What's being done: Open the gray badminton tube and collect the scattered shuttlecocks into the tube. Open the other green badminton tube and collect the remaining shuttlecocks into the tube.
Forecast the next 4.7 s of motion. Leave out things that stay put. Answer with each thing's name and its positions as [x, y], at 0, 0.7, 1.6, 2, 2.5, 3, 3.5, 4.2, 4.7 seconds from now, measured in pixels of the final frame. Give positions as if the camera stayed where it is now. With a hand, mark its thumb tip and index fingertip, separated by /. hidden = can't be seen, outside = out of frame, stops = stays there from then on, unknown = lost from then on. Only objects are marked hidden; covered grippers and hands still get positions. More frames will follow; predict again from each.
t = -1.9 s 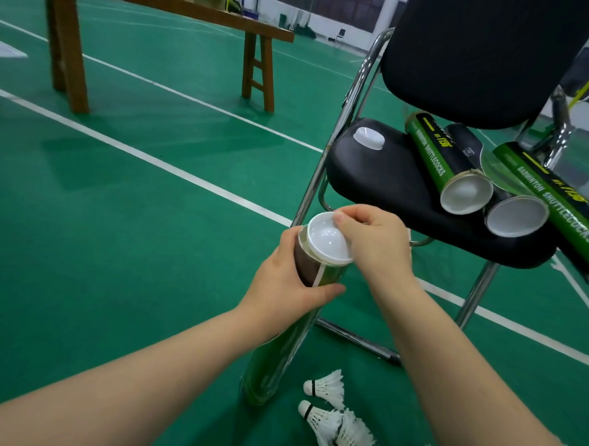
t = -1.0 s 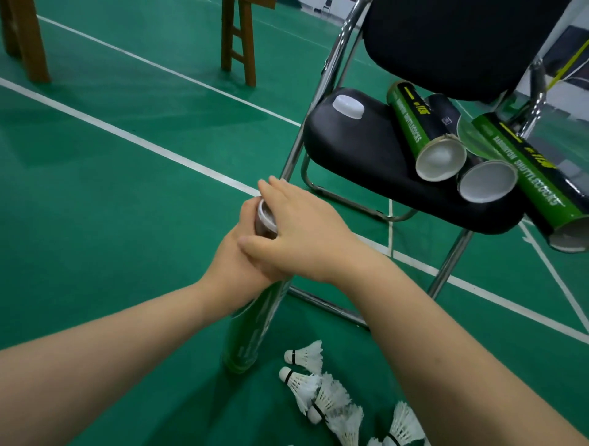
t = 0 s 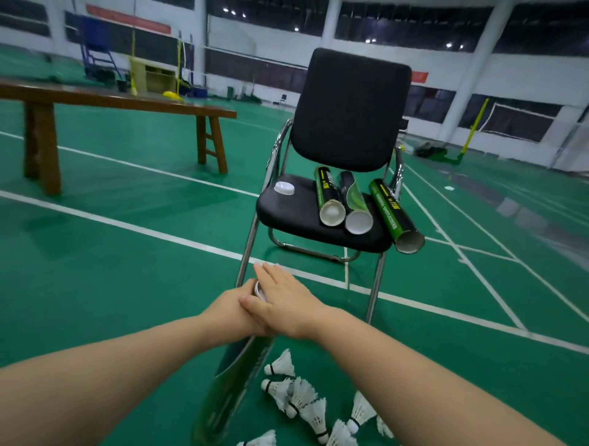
gray and green shuttlecock tube: [236, 372] [240, 399] [395, 145] [390, 156] [388, 192] [377, 196] [379, 195] hidden hidden
white plastic tube lid: [259, 291] hidden [401, 146] [398, 181] [380, 213] [372, 223] hidden hidden [376, 212]
green and black shuttlecock tube: [395, 214] [395, 214] [395, 214] [395, 214] [395, 214] [395, 214] [395, 215] [405, 187] [270, 200]
left hand: [282, 316]/[270, 264] [335, 282]/[329, 195] [391, 174]/[413, 110] [395, 188]/[409, 150] [372, 228]/[376, 191] [365, 233]/[366, 198] [394, 250]/[403, 208] [429, 201]/[428, 165] [306, 221]/[295, 181]
right hand: [240, 293]/[256, 261] [277, 262]/[279, 192] [389, 168]/[409, 97] [397, 195]/[410, 158] [380, 224]/[388, 199] [374, 228]/[384, 199] [394, 241]/[419, 223] [413, 201]/[456, 169] [285, 211]/[323, 167]

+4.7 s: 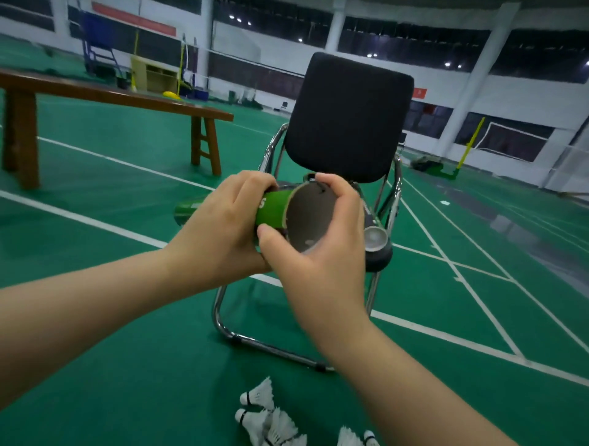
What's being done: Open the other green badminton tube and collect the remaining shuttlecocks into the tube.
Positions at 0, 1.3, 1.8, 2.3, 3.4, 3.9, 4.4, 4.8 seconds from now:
green and black shuttlecock tube: [248, 211] [132, 369] [131, 385] [114, 390] [116, 402] [137, 391] [139, 388] [138, 385]
white shuttlecock with black band: [252, 423] [252, 423] [247, 422] [243, 377] hidden hidden hidden hidden
white shuttlecock with black band: [259, 395] [259, 395] [259, 395] [259, 395] [259, 395] [259, 395] [259, 385] [253, 369]
left hand: [285, 243]/[275, 191] [169, 380]/[166, 351] [172, 403]/[178, 363] [160, 410]/[163, 364] [160, 435]/[172, 378] [181, 421]/[191, 371] [184, 414]/[195, 367] [181, 410]/[190, 364]
right hand: [255, 231]/[307, 177] [169, 362]/[201, 330] [246, 405]/[250, 391] [232, 387]/[246, 368] [174, 430]/[172, 419] [273, 372]/[269, 372] [265, 383]/[269, 395] [262, 365]/[266, 380]

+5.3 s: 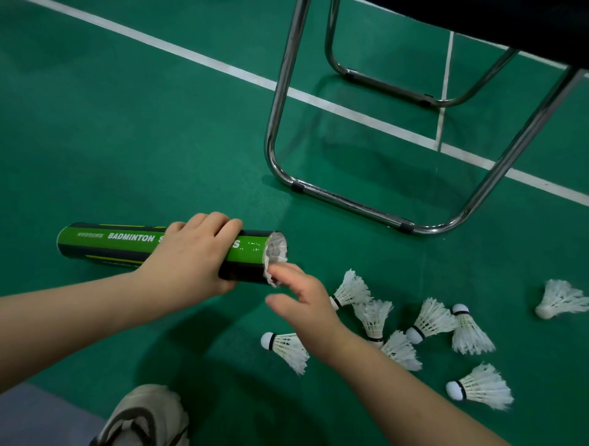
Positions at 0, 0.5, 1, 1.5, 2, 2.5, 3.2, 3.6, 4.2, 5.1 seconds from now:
green and black shuttlecock tube: [172, 249] [185, 262] [166, 258] [165, 256] [161, 259] [162, 251] [183, 253] [194, 254] [274, 253] [305, 292]
white shuttlecock with black band: [287, 349] [287, 349] [287, 349] [309, 282] [281, 264] [267, 246] hidden hidden hidden hidden
white shuttlecock with black band: [349, 291] [349, 291] [349, 291] [349, 291] [349, 291] [349, 291] [349, 291] [349, 291] [386, 279] [561, 300]
left hand: [231, 288]/[236, 233] [235, 307]/[246, 255] [223, 295]/[231, 241] [222, 292]/[228, 238] [224, 296]/[228, 241] [222, 287]/[226, 233] [228, 305]/[243, 250] [245, 296]/[250, 250] [321, 278]/[319, 236] [385, 312]/[381, 270]
right hand: [265, 297]/[243, 276] [254, 306]/[258, 296] [313, 343]/[294, 305] [325, 284]/[315, 275] [285, 258]/[296, 248] [241, 294]/[247, 260] [245, 317]/[252, 281] [364, 266]/[363, 266] [372, 272]/[372, 276] [433, 310]/[410, 291]

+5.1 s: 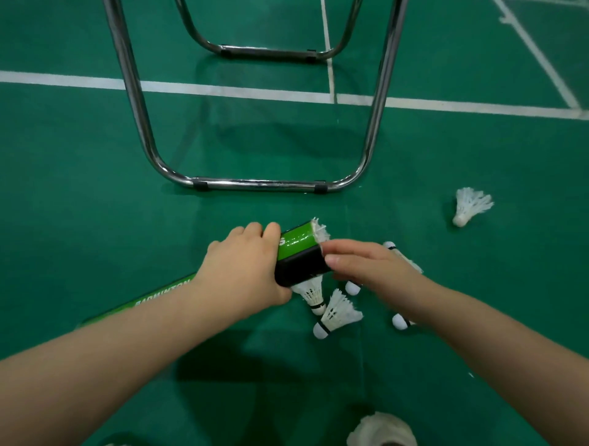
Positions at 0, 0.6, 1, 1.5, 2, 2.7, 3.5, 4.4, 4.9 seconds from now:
green and black shuttlecock tube: [202, 294] [211, 297] [198, 318] [200, 322] [205, 330] [239, 330] [236, 337] [227, 341] [227, 340]
white shuttlecock with black band: [311, 294] [311, 294] [311, 294] [313, 278] [364, 252] [356, 245] hidden hidden hidden
white shuttlecock with black band: [338, 314] [338, 314] [338, 314] [338, 314] [338, 314] [338, 314] [338, 314] [385, 262] [354, 278]
left hand: [294, 282]/[275, 243] [307, 279]/[287, 240] [289, 287]/[266, 252] [293, 289]/[269, 258] [300, 296]/[275, 264] [329, 299]/[300, 258] [321, 311]/[294, 263] [314, 315]/[289, 269] [315, 315]/[290, 269]
right hand: [317, 267]/[300, 255] [338, 253]/[326, 246] [311, 301]/[307, 258] [311, 288]/[308, 256] [359, 249]/[368, 235] [350, 289]/[332, 271] [354, 284]/[354, 281] [382, 259]/[384, 262] [354, 263]/[344, 266]

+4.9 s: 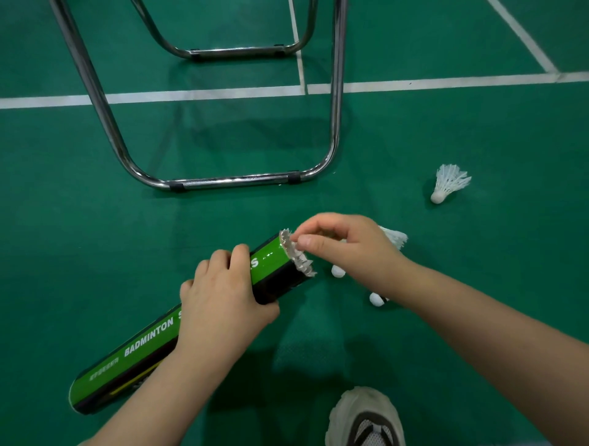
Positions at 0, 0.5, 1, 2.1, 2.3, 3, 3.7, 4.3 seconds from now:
green and black shuttlecock tube: [190, 324] [200, 319] [212, 310] [214, 304] [217, 306] [234, 284] [255, 298] [254, 311]
white shuttlecock with black band: [340, 269] [340, 269] [347, 252] [356, 215] [351, 214] hidden hidden hidden
white shuttlecock with black band: [378, 299] [378, 299] [378, 299] [378, 299] [378, 299] [378, 299] [378, 299] [393, 286]
left hand: [276, 295]/[249, 254] [289, 310]/[260, 261] [298, 289]/[271, 247] [308, 279]/[277, 231] [311, 284]/[282, 235] [323, 261]/[292, 211] [360, 286]/[338, 234] [357, 302]/[339, 250]
right hand: [295, 238]/[289, 243] [302, 322]/[279, 301] [351, 225]/[347, 232] [363, 211]/[361, 215] [356, 208]/[351, 212] [340, 260]/[322, 223] [409, 241]/[391, 237] [389, 266]/[408, 263]

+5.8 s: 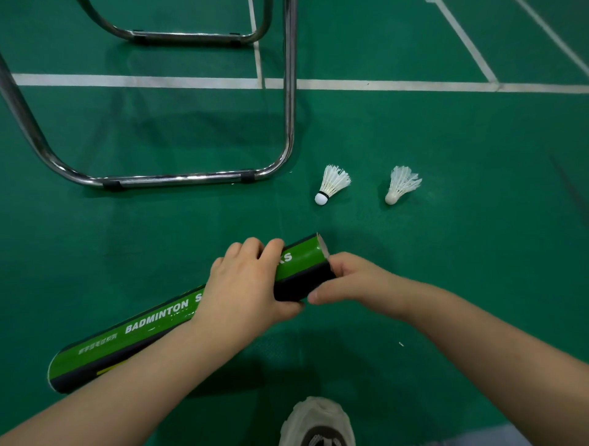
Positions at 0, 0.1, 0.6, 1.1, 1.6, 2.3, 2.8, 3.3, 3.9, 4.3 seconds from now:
green and black shuttlecock tube: [190, 315] [189, 311] [205, 268] [195, 261] [184, 272] [179, 277] [196, 279] [217, 275] [280, 237] [286, 228]
left hand: [307, 296]/[285, 238] [307, 292]/[286, 237] [299, 238]/[270, 198] [299, 226]/[268, 188] [295, 232]/[263, 195] [292, 237]/[261, 191] [308, 253]/[279, 193] [327, 267]/[293, 227] [357, 237]/[330, 198] [359, 226]/[331, 191]
right hand: [310, 304]/[289, 290] [312, 304]/[285, 291] [331, 160]/[334, 176] [314, 180]/[329, 176] [319, 172]/[322, 162] [291, 207]/[287, 171] [311, 226]/[292, 231] [338, 252]/[310, 251] [397, 160]/[397, 164] [378, 174]/[410, 155]

